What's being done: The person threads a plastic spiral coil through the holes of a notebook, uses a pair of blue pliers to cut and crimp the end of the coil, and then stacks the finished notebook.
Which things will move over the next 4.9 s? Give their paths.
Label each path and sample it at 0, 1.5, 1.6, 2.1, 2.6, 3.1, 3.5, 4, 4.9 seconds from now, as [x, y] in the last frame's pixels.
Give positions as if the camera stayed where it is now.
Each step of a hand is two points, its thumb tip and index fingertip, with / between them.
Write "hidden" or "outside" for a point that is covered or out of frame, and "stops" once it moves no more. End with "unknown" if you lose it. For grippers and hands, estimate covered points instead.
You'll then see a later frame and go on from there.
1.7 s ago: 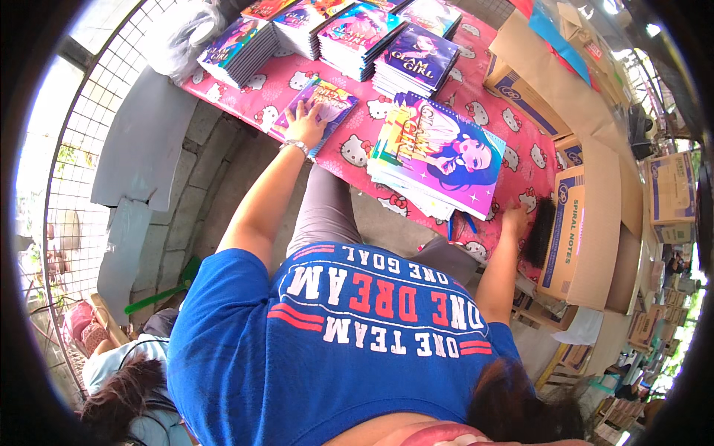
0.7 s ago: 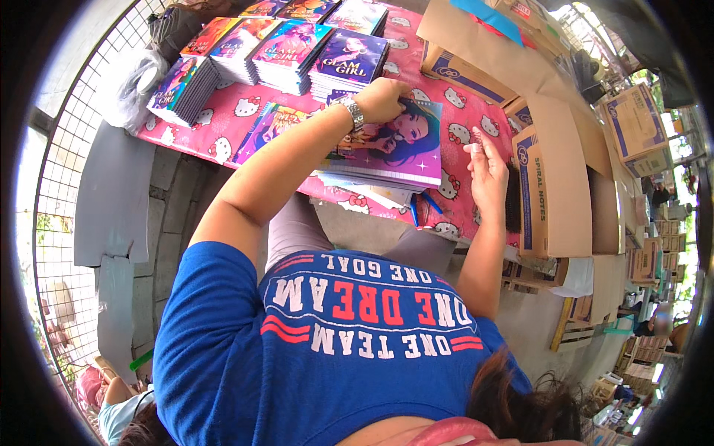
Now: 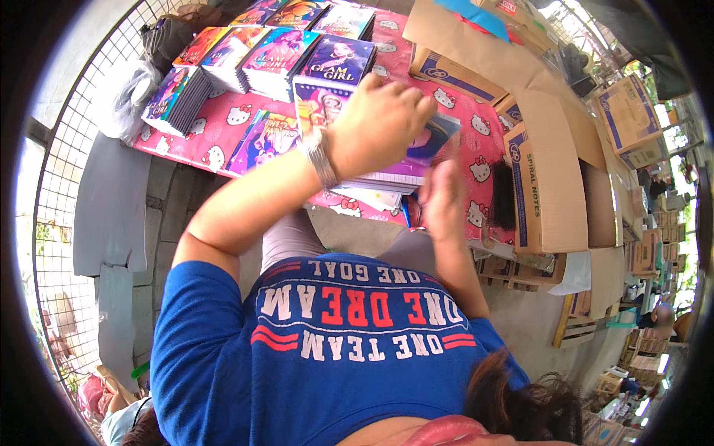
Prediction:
purple Glam Girl notebook: [377, 125] [365, 116] [358, 113] [371, 132] [375, 129] [379, 129] [380, 129] [389, 131] [394, 135]
olive green rubber pad: hidden hidden hidden [448, 110] [468, 127] [465, 118] [461, 99] [434, 105] [413, 82]
black spiral coil: [448, 151] [463, 185] [468, 190] [469, 179] [474, 175] [485, 173] [475, 154] [479, 161] [453, 136]
left hand: [409, 123]/[423, 104] [432, 151]/[433, 137] [428, 152]/[429, 138] [411, 139]/[403, 115] [412, 137]/[406, 109] [402, 130]/[385, 96] [403, 121]/[388, 87] [407, 116]/[403, 86] [367, 99]/[357, 78]
right hand: [462, 159]/[463, 130] [427, 133]/[429, 122] [414, 149]/[415, 138] [447, 117]/[439, 111] [495, 123]/[450, 113] [454, 114]/[427, 113] [470, 89]/[433, 91] [453, 98]/[432, 102] [406, 75]/[388, 76]

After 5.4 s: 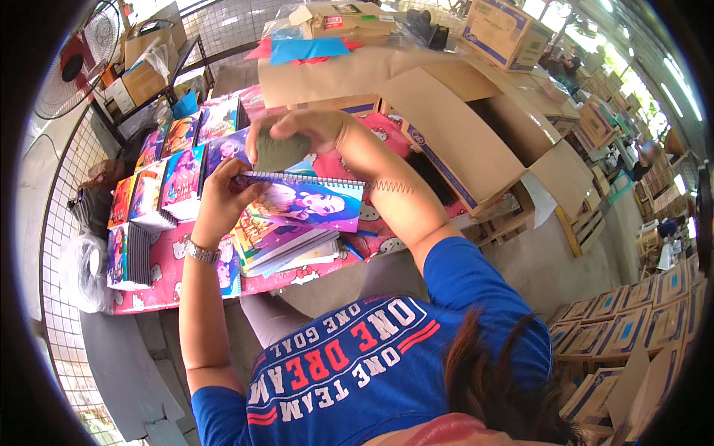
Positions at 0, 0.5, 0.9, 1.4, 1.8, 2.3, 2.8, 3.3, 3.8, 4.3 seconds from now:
purple Glam Girl notebook: [301, 203] [293, 206] [238, 193] [253, 188] [258, 184] [198, 239] [199, 261] stops
purple Glam Girl notebook: [281, 234] [281, 234] [281, 234] [281, 234] [281, 234] [281, 234] [281, 234] [280, 210] [245, 206] [242, 203]
blue-handled pliers: [350, 244] [350, 244] [350, 244] [305, 205] [241, 216] [359, 204] [355, 242] stops
olive green rubber pad: [281, 149] [285, 162] hidden hidden hidden hidden [296, 214] stops
black spiral coil: [329, 182] [320, 171] [248, 143] [276, 141] [274, 147] hidden hidden hidden hidden hidden
left hand: [266, 186]/[254, 174] [270, 180]/[257, 169] [240, 172]/[235, 170] [247, 179]/[242, 176] [243, 187]/[238, 173] [186, 269]/[185, 265] [232, 185]/[229, 176] [282, 182]/[279, 172] [279, 183]/[285, 160] [295, 182]/[298, 164]
right hand: [261, 154]/[250, 161] [278, 150]/[276, 157] [354, 215]/[368, 190] [323, 201]/[330, 163] [270, 224]/[263, 188] [362, 200]/[364, 182] [406, 182]/[414, 172] [423, 175]/[427, 170] [385, 157]/[376, 145] [332, 169]/[322, 154]

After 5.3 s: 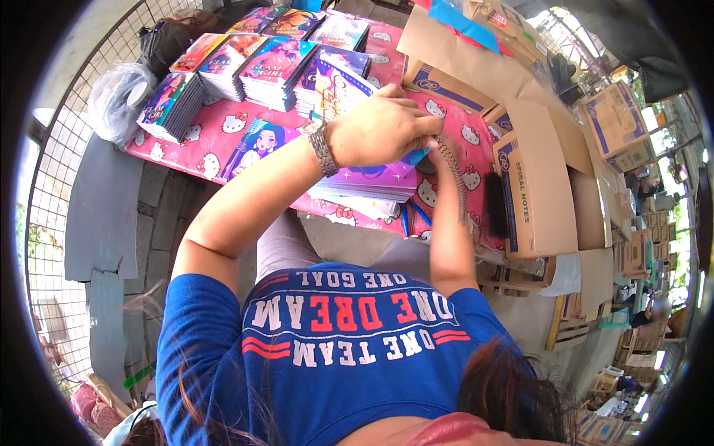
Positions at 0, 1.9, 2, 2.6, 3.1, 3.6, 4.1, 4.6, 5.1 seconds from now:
purple Glam Girl notebook: [366, 117] [360, 154] [361, 151] [374, 144] [378, 136] [373, 126] [370, 106] [376, 102] [233, 124]
blue-handled pliers: [412, 213] [412, 213] [412, 213] [412, 213] [412, 213] [412, 213] [421, 198] [336, 124] [433, 169]
olive green rubber pad: [426, 165] [430, 113] [434, 113] [406, 92] [380, 84] hidden hidden hidden [411, 158]
black spiral coil: [455, 173] [451, 169] [451, 165] [427, 138] [417, 123] [397, 98] [385, 74] [383, 78] hidden
left hand: [426, 147]/[429, 134] [382, 134]/[380, 104] [382, 132]/[381, 103] [359, 106]/[353, 85] [361, 103]/[353, 84] [345, 93]/[338, 81] [337, 82]/[330, 83] [329, 99]/[328, 88] [246, 68]/[249, 60]
right hand: [430, 128]/[436, 134] [449, 117]/[405, 94] [448, 118]/[404, 93] [428, 90]/[385, 73] [421, 75]/[381, 61] [394, 107]/[390, 97] [411, 195]/[425, 180] [345, 137]/[357, 104] [426, 163]/[434, 148]

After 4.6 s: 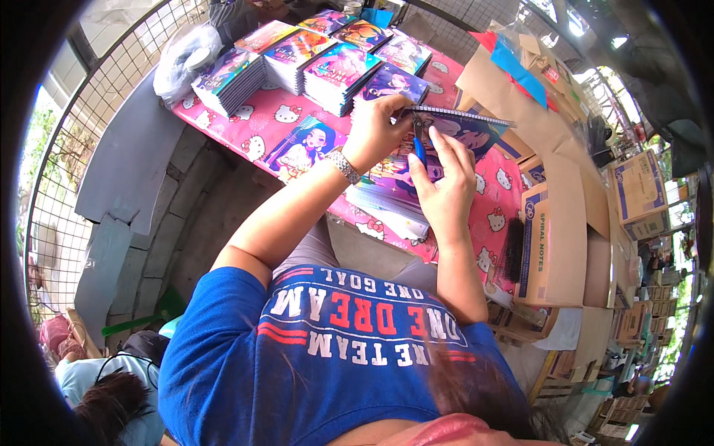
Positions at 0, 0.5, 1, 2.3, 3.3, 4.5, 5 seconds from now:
purple Glam Girl notebook: [452, 134] [322, 107] [317, 145] stops
purple Glam Girl notebook: [396, 173] [396, 173] [396, 173] [421, 134] [409, 138] [428, 157] [428, 166]
blue-handled pliers: [421, 143] [480, 210] [446, 240] stops
olive green rubber pad: hidden [461, 194] [461, 194] [461, 194] hidden [494, 175] [479, 144]
black spiral coil: hidden hidden hidden [479, 165] [486, 210] [503, 223] [496, 198]
left hand: [409, 116]/[410, 106] [348, 60]/[352, 55] [395, 117]/[409, 109] [459, 162]/[457, 146] [471, 179]/[473, 171] [456, 184]/[463, 153] [439, 157]/[443, 127]
right hand: [417, 156]/[436, 130] [473, 203]/[483, 191] [495, 233]/[505, 231] [485, 175]/[484, 163] [484, 166]/[484, 161] [515, 194]/[487, 160] [502, 165]/[471, 134]

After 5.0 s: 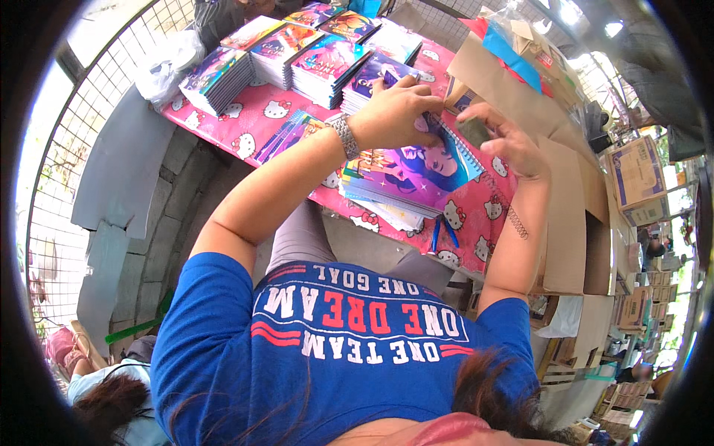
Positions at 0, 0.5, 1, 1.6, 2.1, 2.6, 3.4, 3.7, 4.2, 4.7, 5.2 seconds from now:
purple Glam Girl notebook: [422, 156] [424, 154] [427, 152] [432, 155] [420, 116] [432, 116] [312, 121] [308, 138] stops
purple Glam Girl notebook: [379, 174] [379, 174] [379, 174] [379, 174] [379, 174] [379, 174] [379, 174] [379, 174] [379, 174] [430, 131] [424, 131]
blue-handled pliers: [443, 231] [443, 231] [443, 231] [443, 231] [434, 228] [402, 131] [471, 203] [443, 232] stops
olive green rubber pad: [474, 132] [488, 132] [444, 109] [439, 104] [460, 189] stops
black spiral coil: [493, 187] [484, 173] [468, 156] [462, 137] [441, 90] [440, 93] hidden hidden hidden hidden hidden
black spiral coil: hidden hidden hidden hidden hidden hidden hidden hidden hidden [506, 168] [482, 163]
left hand: [433, 146]/[436, 116] [435, 147]/[435, 113] [410, 114]/[413, 93] [410, 110]/[409, 94] [387, 91]/[383, 84] [390, 97]/[389, 89] [270, 134]/[269, 130] [287, 121]/[281, 111] [421, 141]/[423, 136] [439, 129]/[449, 122] [456, 154]/[452, 136]
right hand: [498, 153]/[465, 122] [492, 144]/[456, 114] [462, 123]/[433, 97] [441, 115]/[425, 104] [427, 234]/[448, 221] [400, 154]/[421, 119] [465, 206]/[473, 194] [471, 218]/[481, 212] [509, 225]/[514, 222] [505, 176]/[502, 168] [483, 166]/[481, 154]

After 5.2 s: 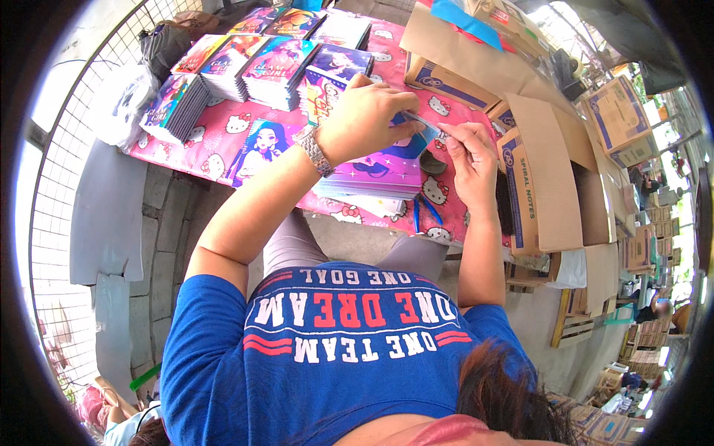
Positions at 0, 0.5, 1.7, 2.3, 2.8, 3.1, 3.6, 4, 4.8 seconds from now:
purple Glam Girl notebook: [368, 117] [367, 117] [355, 124] [353, 116] [346, 127] [368, 131] [376, 136] [371, 139] [383, 156]
olive green rubber pad: [432, 163] [432, 163] [432, 163] [432, 163] [432, 163] [437, 156] [446, 144] [447, 141] [465, 127]
black spiral coil: [446, 134] [448, 137] [466, 145] [455, 144] [461, 188] [467, 188] [482, 205] [468, 189] [476, 177]
left hand: [417, 131]/[410, 113] [419, 125]/[413, 106] [427, 139]/[437, 125] [423, 147]/[426, 129] [422, 154]/[426, 135] [406, 146]/[401, 116] [415, 161]/[415, 125] [413, 156]/[416, 127] [411, 138]/[405, 110]
right hand: [447, 137]/[443, 125] [443, 142]/[446, 126] [452, 143]/[456, 125] [449, 149]/[448, 135] [452, 118]/[445, 123] [427, 143]/[438, 140] [466, 156]/[440, 127] [463, 147]/[438, 119] [494, 135]/[457, 108]

